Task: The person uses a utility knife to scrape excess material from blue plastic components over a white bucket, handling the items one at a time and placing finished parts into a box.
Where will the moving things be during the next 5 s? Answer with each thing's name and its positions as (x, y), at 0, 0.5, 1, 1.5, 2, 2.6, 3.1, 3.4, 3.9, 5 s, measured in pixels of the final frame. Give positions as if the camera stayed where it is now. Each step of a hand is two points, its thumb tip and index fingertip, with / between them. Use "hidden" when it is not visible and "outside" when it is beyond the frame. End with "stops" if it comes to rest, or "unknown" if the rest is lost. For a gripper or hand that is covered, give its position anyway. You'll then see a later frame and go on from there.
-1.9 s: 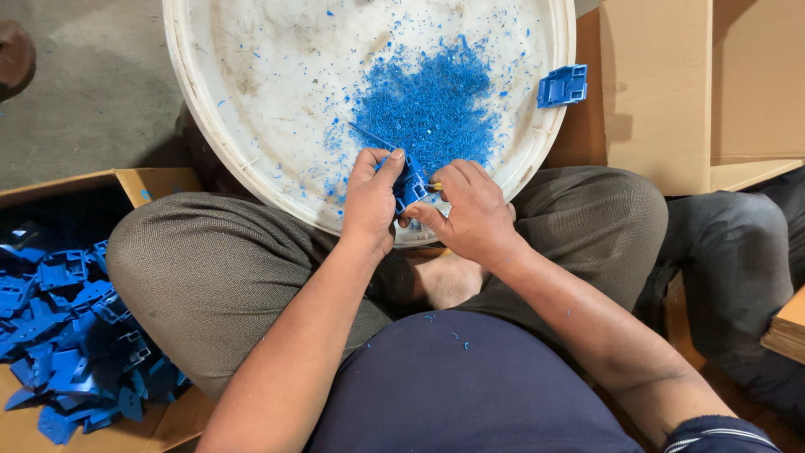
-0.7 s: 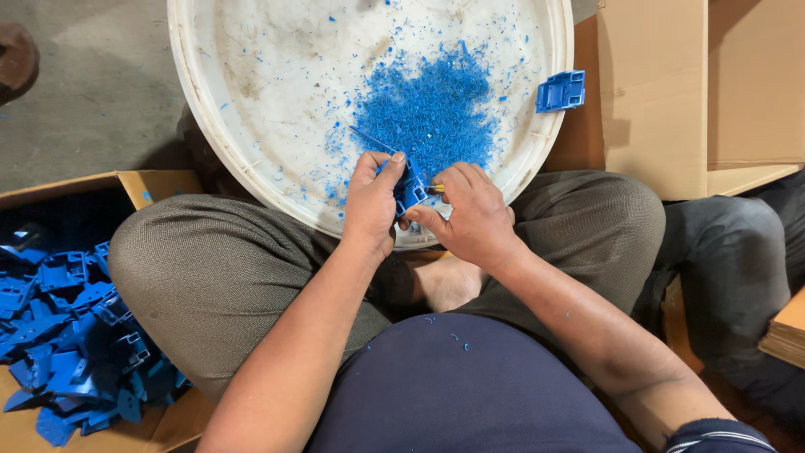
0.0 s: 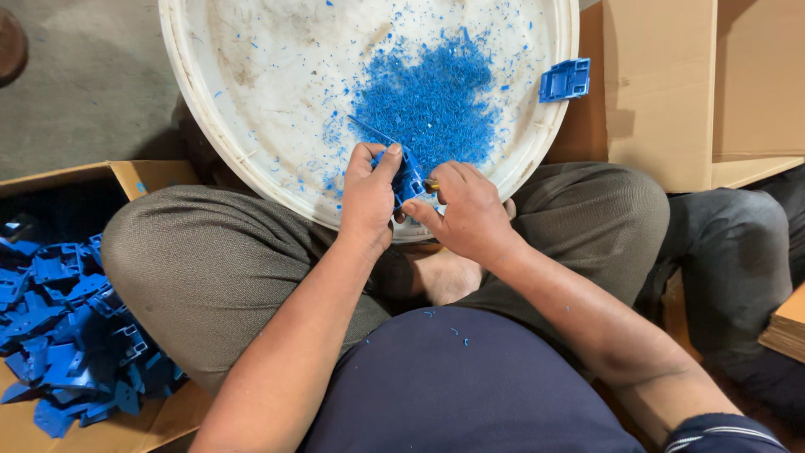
yellow utility knife: (433, 185) (435, 182) (433, 182) (433, 181) (432, 183) (435, 209) (428, 193) (430, 201) (434, 211) (445, 163)
left hand: (394, 147)/(390, 157) (391, 146)/(387, 158) (390, 145)/(387, 157) (392, 145)/(387, 157) (391, 145)/(387, 157) (400, 150)/(390, 153) (367, 133)/(382, 157) (375, 132)/(383, 159) (361, 129)/(376, 146) (444, 165)/(417, 146)
right hand: (406, 209)/(433, 187) (404, 209)/(431, 183) (404, 208)/(430, 182) (402, 209)/(433, 185) (402, 209)/(433, 188) (404, 221)/(439, 217) (400, 217)/(429, 194) (407, 220)/(432, 201) (401, 219)/(435, 211) (412, 158)/(411, 158)

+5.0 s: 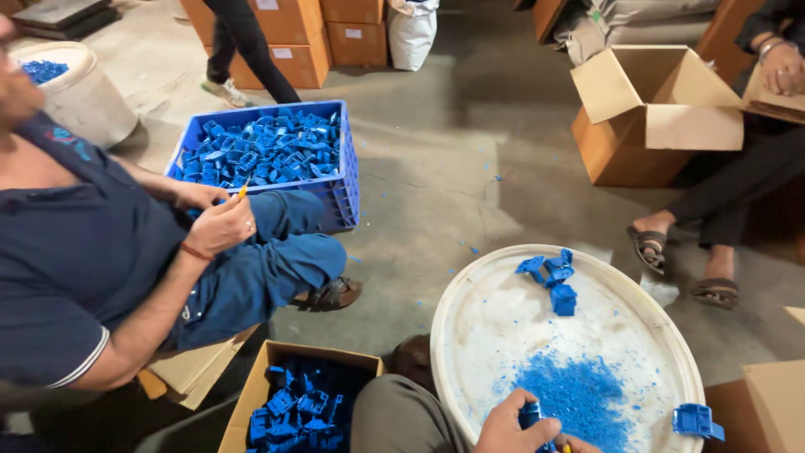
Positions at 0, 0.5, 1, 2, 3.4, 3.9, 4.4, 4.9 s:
blue plastic component: (533, 419) (531, 415) (534, 412) (534, 425) (538, 452) (555, 417) (516, 387) (528, 412)
yellow utility knife: (566, 448) (565, 448) (558, 439) (575, 436) (562, 444) (580, 452) outside (542, 442)
left hand: (556, 425)/(540, 410) (527, 403)/(517, 393) (535, 412)/(519, 395) (526, 392)/(523, 397) (536, 411)/(519, 403) (530, 400)/(529, 407) (506, 369)/(508, 372) (518, 383)/(514, 389)
right hand: (537, 430)/(537, 433) (539, 451)/(554, 444) (533, 442)/(553, 447) (551, 434)/(556, 439) (541, 448)/(553, 439) (567, 419)/(565, 420) outside/(537, 441) outside/(544, 443)

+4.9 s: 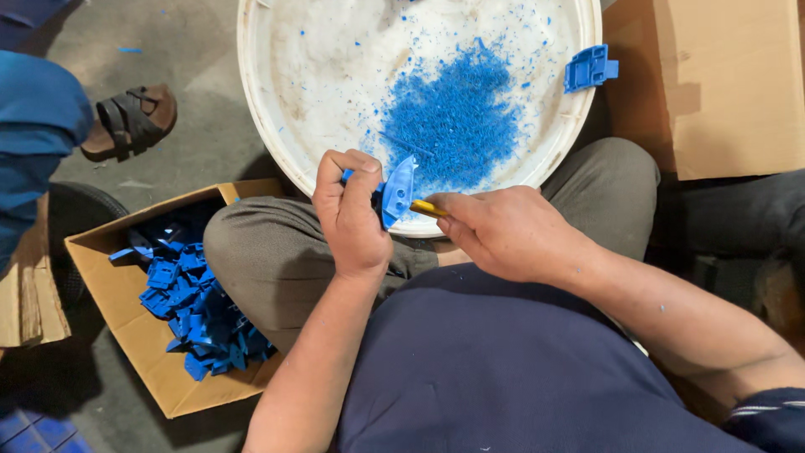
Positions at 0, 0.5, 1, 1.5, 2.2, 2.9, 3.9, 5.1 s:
yellow utility knife: (430, 209) (432, 215) (424, 233) (424, 228) (428, 222) (426, 230) (435, 200) (449, 214)
right hand: (446, 225)/(435, 206) (445, 229)/(425, 205) (439, 248)/(428, 232) (443, 245)/(430, 218) (450, 239)/(434, 212) (450, 241)/(434, 218) (451, 217)/(433, 178) (459, 231)/(431, 198)

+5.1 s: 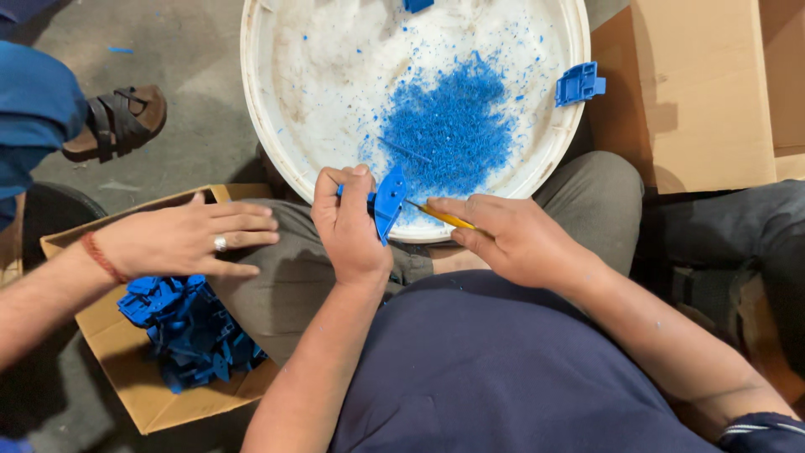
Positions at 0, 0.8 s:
yellow utility knife: (447, 218) (426, 205)

